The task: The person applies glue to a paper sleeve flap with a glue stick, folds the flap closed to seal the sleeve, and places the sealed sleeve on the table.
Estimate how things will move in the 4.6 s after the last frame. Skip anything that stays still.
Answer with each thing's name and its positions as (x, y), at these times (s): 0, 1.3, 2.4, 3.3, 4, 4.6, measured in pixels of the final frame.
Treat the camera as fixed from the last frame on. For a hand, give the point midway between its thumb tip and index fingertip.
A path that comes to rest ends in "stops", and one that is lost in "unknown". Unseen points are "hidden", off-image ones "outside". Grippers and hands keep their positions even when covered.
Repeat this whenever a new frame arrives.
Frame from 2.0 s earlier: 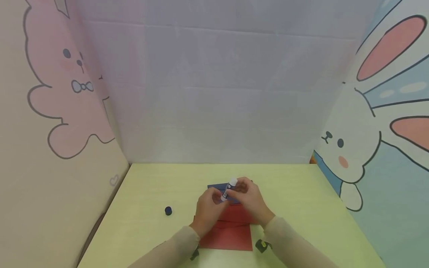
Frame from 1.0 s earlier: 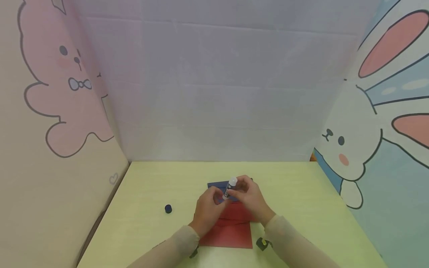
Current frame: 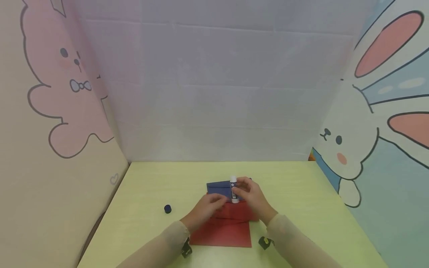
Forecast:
blue and white glue stick: (234, 190) (240, 190) (234, 191) (232, 198) (222, 198) hidden
dark blue glue stick cap: (168, 208) (188, 191) (222, 189) (224, 196) (219, 191) hidden
left hand: (226, 200) (190, 193) (222, 192) (221, 191) (180, 189) unknown
right hand: (232, 186) (235, 187) (227, 192) (226, 199) (218, 194) unknown

